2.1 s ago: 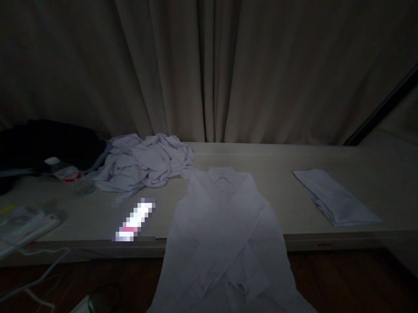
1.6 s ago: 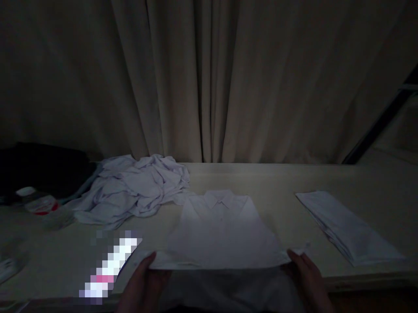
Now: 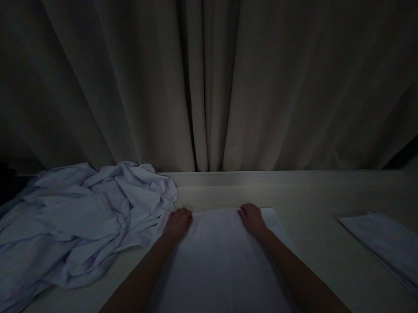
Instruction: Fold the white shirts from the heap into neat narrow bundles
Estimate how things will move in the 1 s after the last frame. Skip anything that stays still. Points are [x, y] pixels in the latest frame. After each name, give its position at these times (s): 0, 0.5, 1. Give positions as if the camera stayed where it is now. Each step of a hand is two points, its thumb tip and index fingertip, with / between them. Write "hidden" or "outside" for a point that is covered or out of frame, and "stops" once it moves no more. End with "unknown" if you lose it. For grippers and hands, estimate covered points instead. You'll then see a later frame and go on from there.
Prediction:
white long-sleeved shirt: [222, 261] [223, 277] [227, 309]
left hand: [191, 217]/[191, 219] [153, 258]/[151, 248] outside
right hand: [240, 211]/[240, 211] [279, 235]/[278, 227] outside

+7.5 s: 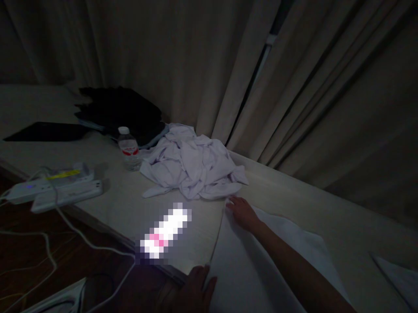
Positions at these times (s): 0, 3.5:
left hand: [210, 277]/[210, 271] [280, 226]/[270, 211]
right hand: [235, 212]/[227, 206] outside

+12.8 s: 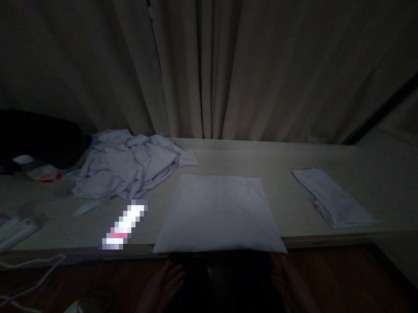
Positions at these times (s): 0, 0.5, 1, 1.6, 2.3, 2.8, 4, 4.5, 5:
white long-sleeved shirt: [221, 215] [219, 213] [220, 214] [220, 214] [220, 214] [222, 213] [217, 210] [220, 209] [228, 205]
left hand: [169, 262]/[173, 258] [198, 241]/[196, 243] [208, 240]/[207, 240] [219, 243]/[218, 243] [178, 239]/[175, 238] [177, 242]/[177, 234] [194, 219]/[187, 206] [191, 216]/[183, 204] [215, 213]/[207, 202]
right hand: [281, 257]/[276, 266] [248, 238]/[249, 238] [244, 239]/[240, 241] [235, 239]/[231, 242] [269, 233]/[269, 235] [280, 233]/[283, 226] [247, 222]/[254, 211] [249, 215]/[250, 205] [255, 217]/[254, 209]

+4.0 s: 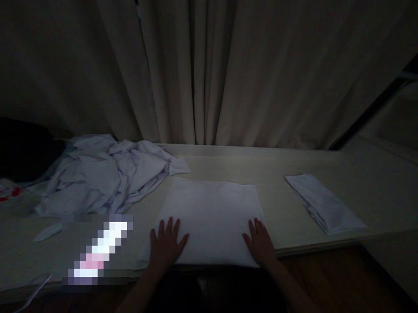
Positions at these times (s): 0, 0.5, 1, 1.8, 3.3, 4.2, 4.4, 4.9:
white long-sleeved shirt: [212, 223] [215, 222] [223, 217] [227, 217] [223, 218] [223, 219] [222, 221] [222, 216]
left hand: [186, 236]/[179, 221] [183, 232]/[174, 219] [210, 228]/[201, 215] [198, 273]/[196, 275] [200, 268]/[200, 271] unknown
right hand: [245, 235]/[251, 221] [246, 227]/[246, 215] [252, 229]/[251, 220] [265, 235]/[265, 227] [275, 259]/[273, 261] [265, 217]/[262, 211] [247, 202]/[242, 199] [241, 200]/[237, 198]

